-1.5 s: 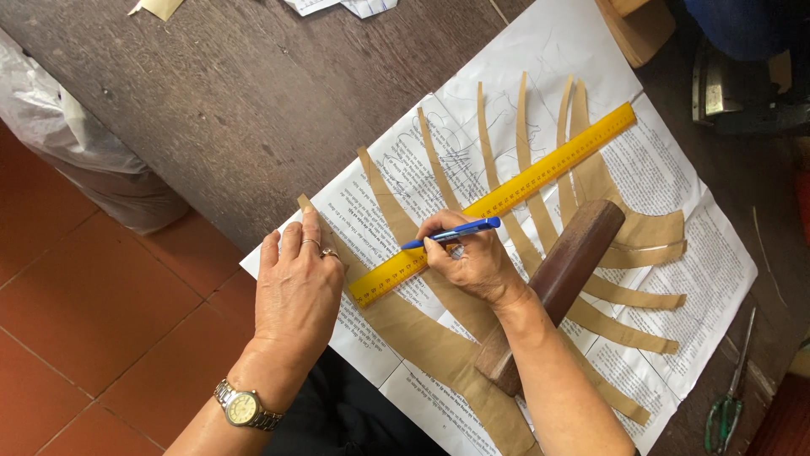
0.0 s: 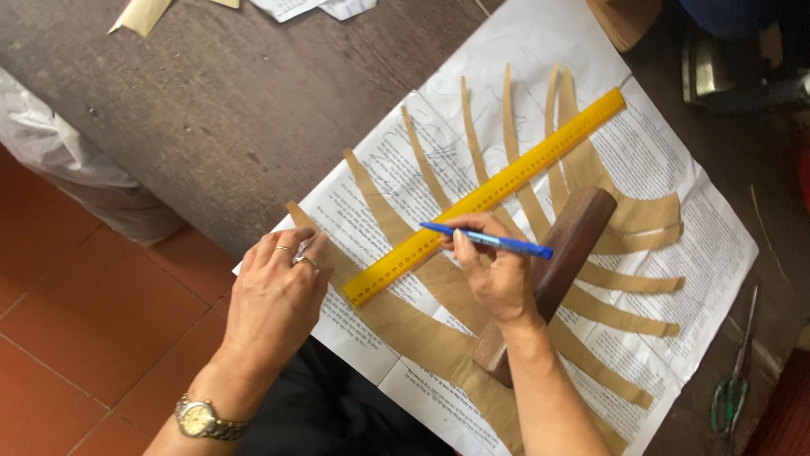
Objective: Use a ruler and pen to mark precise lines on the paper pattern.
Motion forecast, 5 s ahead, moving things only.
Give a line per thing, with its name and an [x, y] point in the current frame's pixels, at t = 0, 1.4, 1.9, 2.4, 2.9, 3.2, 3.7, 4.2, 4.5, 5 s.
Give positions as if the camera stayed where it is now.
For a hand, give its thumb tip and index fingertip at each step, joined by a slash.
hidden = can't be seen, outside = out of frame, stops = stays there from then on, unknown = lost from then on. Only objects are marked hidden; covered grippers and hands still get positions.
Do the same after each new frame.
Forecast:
blue ballpoint pen: [486, 239] [428, 342] [446, 359] [480, 387] [478, 384] [477, 377] [434, 329] [450, 350] [473, 371] [472, 372]
left hand: [329, 273]/[321, 243] [380, 305]/[407, 279] [388, 301]/[412, 276] [383, 304]/[417, 278] [377, 301]/[417, 278] [392, 290]/[411, 278] [410, 262]/[434, 272] [402, 265]/[441, 283] [394, 273]/[431, 288] [412, 281]/[454, 305]
right hand: [453, 233]/[445, 225] [415, 314]/[415, 306] [431, 339]/[431, 330] [466, 363]/[473, 353] [476, 368]/[483, 353] [470, 350]/[473, 338] [429, 310]/[429, 302] [442, 327]/[444, 319] [463, 347]/[466, 342] [465, 347]/[469, 341]

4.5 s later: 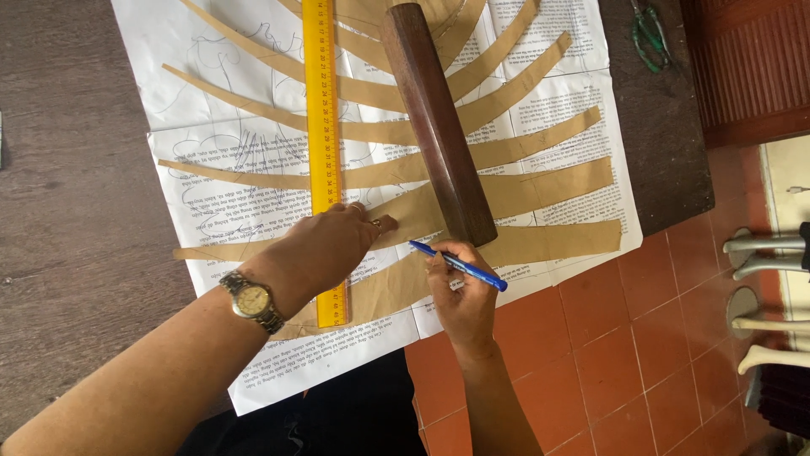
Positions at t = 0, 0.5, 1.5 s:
blue ballpoint pen: [458, 265] [458, 268] [479, 261]
left hand: [335, 270]/[371, 243] [351, 261]/[400, 234] [361, 256]/[410, 227]
right hand: [434, 259]/[433, 252] [436, 258]/[433, 251] [464, 252]/[459, 240]

